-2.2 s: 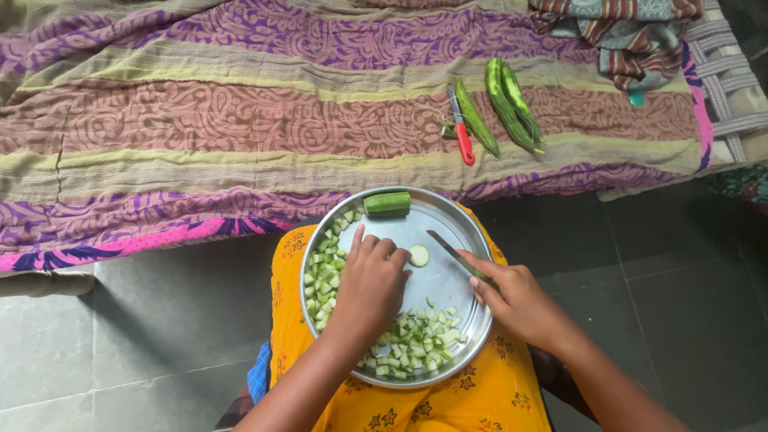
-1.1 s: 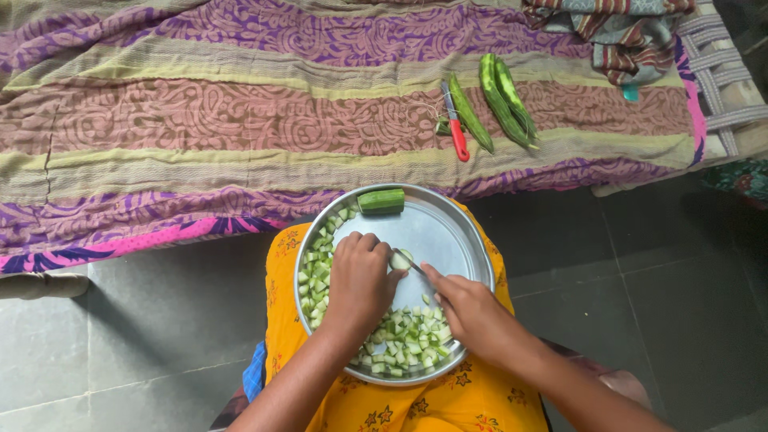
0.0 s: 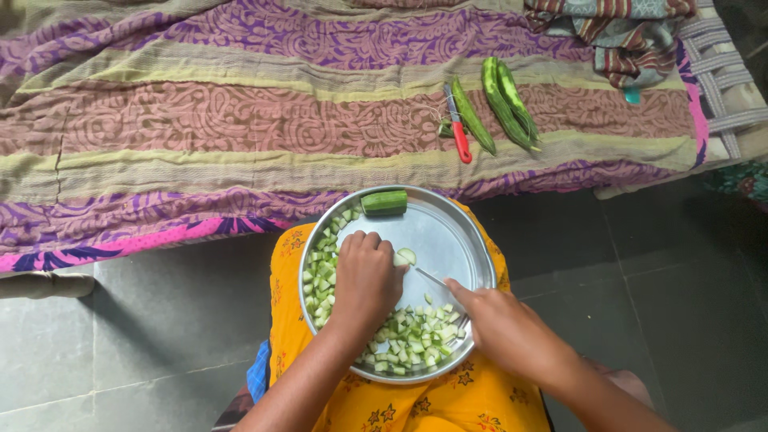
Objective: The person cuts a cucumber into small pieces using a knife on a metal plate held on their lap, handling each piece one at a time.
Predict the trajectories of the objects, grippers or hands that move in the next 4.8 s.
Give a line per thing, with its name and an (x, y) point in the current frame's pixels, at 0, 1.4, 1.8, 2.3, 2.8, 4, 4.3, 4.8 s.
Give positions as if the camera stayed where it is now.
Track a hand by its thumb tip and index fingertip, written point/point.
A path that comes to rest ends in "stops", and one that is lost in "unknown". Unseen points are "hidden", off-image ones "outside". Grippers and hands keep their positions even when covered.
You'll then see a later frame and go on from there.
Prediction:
green-handled knife: (442, 284) (443, 273) (434, 276) (421, 282) (421, 281) (456, 272) (455, 273) (444, 278)
round cucumber slice: (403, 258) (399, 265) (400, 267) (399, 265) (399, 265) (410, 274) (411, 274) (404, 270)
left hand: (404, 269)/(389, 261) (403, 281)/(389, 266) (402, 281)/(388, 262) (403, 279)/(387, 267) (404, 275)/(389, 267) (399, 278)/(399, 274) (405, 280)/(413, 262) (402, 281)/(394, 270)
right hand: (478, 317)/(446, 273) (455, 296)/(437, 260) (448, 305)/(433, 262) (439, 310)/(419, 269) (452, 311)/(422, 270) (468, 292)/(447, 255) (467, 294)/(449, 259) (464, 299)/(436, 265)

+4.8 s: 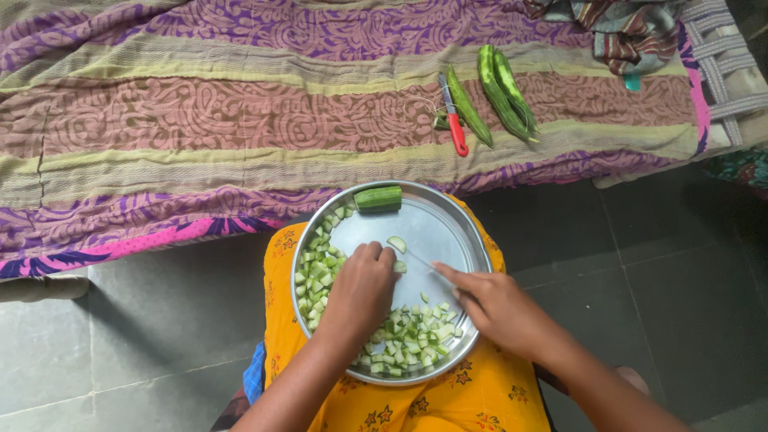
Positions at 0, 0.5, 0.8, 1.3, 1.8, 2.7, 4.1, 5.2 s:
green-handled knife: (439, 274) (432, 271) (424, 278) (414, 274) (436, 286) (411, 278) (459, 255) (437, 258)
round cucumber slice: (398, 266) (396, 266) (396, 262) (396, 261) (397, 261) (395, 260) (417, 277) hidden
left hand: (397, 278)/(388, 266) (394, 277)/(382, 269) (395, 273)/(385, 268) (396, 269)/(385, 269) (397, 271)/(385, 269) (388, 272)/(383, 274) (396, 290)/(411, 271) (406, 308)/(430, 290)
right hand: (460, 295)/(431, 261) (451, 295)/(426, 258) (442, 305)/(421, 263) (444, 310)/(418, 265) (470, 318)/(437, 275) (436, 308)/(411, 266) (468, 272)/(454, 240) (442, 270)/(428, 237)

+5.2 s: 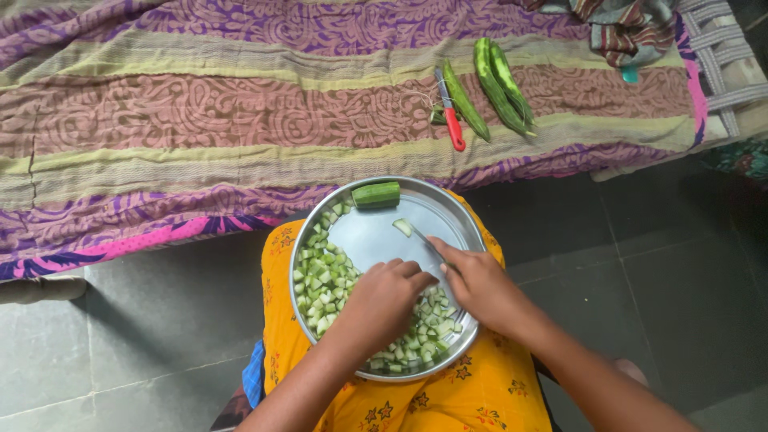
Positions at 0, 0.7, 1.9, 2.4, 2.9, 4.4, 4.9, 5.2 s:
green-handled knife: (437, 253) (435, 247) (439, 249) (426, 272) (428, 271) (420, 273) (439, 277) (450, 259)
half-moon cucumber piece: (403, 227) (389, 254) (390, 252) (391, 254) (394, 254) (390, 255) hidden hidden
left hand: (406, 303)/(430, 285) (365, 266)/(389, 227) (391, 272)/(382, 257) (385, 264)/(381, 262) (376, 272)/(380, 264) (388, 261)/(378, 259) (388, 262)/(377, 256) (382, 264)/(389, 244)
right hand: (442, 265)/(428, 232) (446, 269)/(429, 235) (450, 269)/(433, 237) (444, 292)/(420, 259) (448, 287)/(424, 263) (442, 296)/(420, 263) (460, 294)/(436, 271) (464, 278)/(449, 256)

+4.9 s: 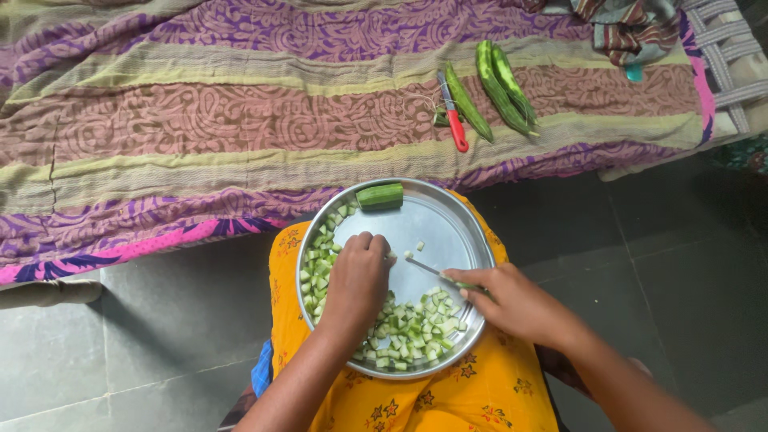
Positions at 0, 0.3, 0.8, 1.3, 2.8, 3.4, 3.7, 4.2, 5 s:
green-handled knife: (443, 276) (454, 258) (462, 233) (469, 223) (459, 255) (459, 255) (462, 250) (454, 236) (450, 244)
thick green cucumber chunk: (380, 194) (380, 194) (380, 194) (380, 194) (380, 194) (380, 194) (380, 194) (401, 186) (404, 219)
left hand: (392, 262)/(382, 256) (386, 263)/(393, 244) (407, 284)/(432, 257) (407, 291)/(434, 260) (429, 336)/(460, 310) (453, 336)/(458, 310) (449, 330)/(460, 313) (391, 239)/(386, 189) (389, 246)/(387, 225)
right hand: (464, 293)/(440, 270) (469, 277)/(453, 255) (472, 254)/(459, 225) (475, 243)/(466, 217) (465, 270)/(452, 265) (466, 272)/(452, 265) (468, 267)/(454, 260) (465, 255)/(452, 244) (458, 258)/(450, 240)

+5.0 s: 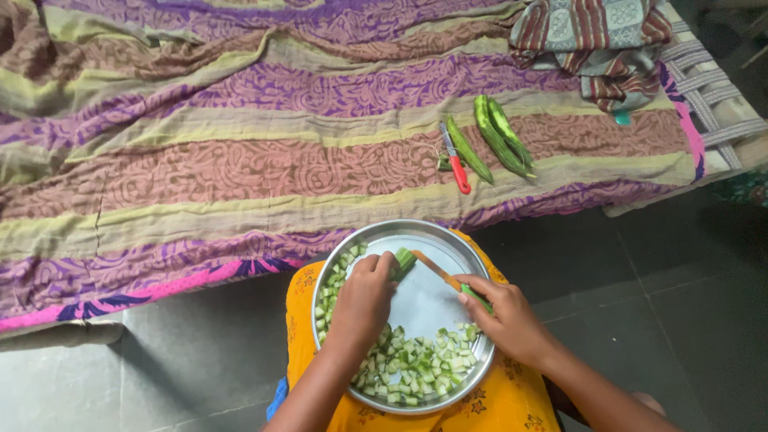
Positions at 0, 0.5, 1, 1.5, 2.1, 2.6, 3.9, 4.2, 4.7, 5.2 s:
green-handled knife: (452, 282) (447, 287) (434, 291) (428, 288) (427, 287) (428, 289) (428, 294) (426, 292) (439, 298) (461, 299)
thick green cucumber chunk: (398, 264) (393, 274) (384, 274) (388, 274) (391, 276) (395, 277) (402, 278) (401, 277) (399, 278) (388, 266)
round cucumber slice: hidden hidden hidden hidden hidden hidden hidden hidden (414, 272) (430, 277)
left hand: (394, 286)/(391, 266) (387, 290)/(395, 267) (380, 294)/(392, 272) (385, 295)/(392, 275) (383, 297)/(392, 276) (386, 300)/(390, 278) (391, 310)/(397, 290) (388, 309)/(395, 277) (381, 300)/(391, 270) (367, 286)/(381, 256)
right hand: (460, 296)/(453, 278) (453, 304)/(439, 272) (447, 316)/(428, 279) (454, 319)/(425, 278) (452, 316)/(425, 278) (455, 319)/(425, 278) (447, 319)/(424, 279) (449, 320)/(424, 280) (466, 324)/(433, 284) (485, 316)/(454, 289)

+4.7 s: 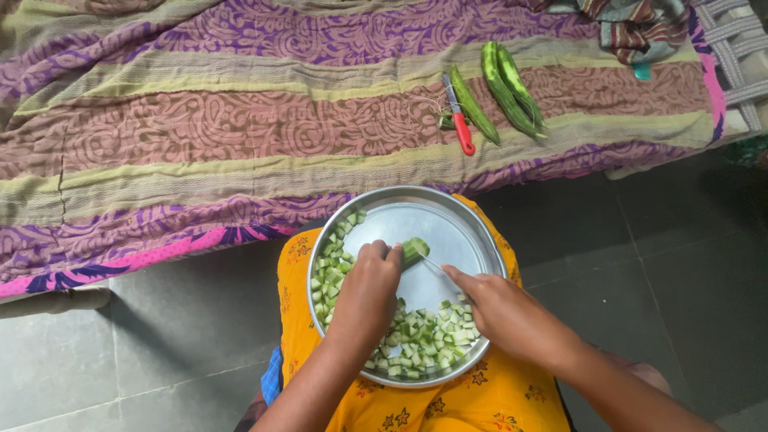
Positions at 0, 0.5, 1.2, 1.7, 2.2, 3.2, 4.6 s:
green-handled knife: (446, 275) (471, 276) (480, 246) (475, 272) (467, 257) (451, 273) (455, 285)
thick green cucumber chunk: (407, 254) (394, 240) (383, 213) stops
round cucumber slice: (421, 247) (438, 252) (439, 233) (431, 252) (415, 282) (411, 265) (410, 262)
left hand: (385, 276)/(396, 245) (371, 261)/(386, 229) (368, 260)/(386, 224) (391, 277)/(414, 245) (395, 292)/(420, 270) (407, 279)/(397, 256) (408, 269)/(390, 258)
right hand: (475, 302)/(441, 260) (497, 295)/(463, 266) (500, 269)/(476, 235) (496, 286)/(460, 257) (480, 276)/(456, 244) (468, 291)/(443, 258) (491, 314)/(458, 281)

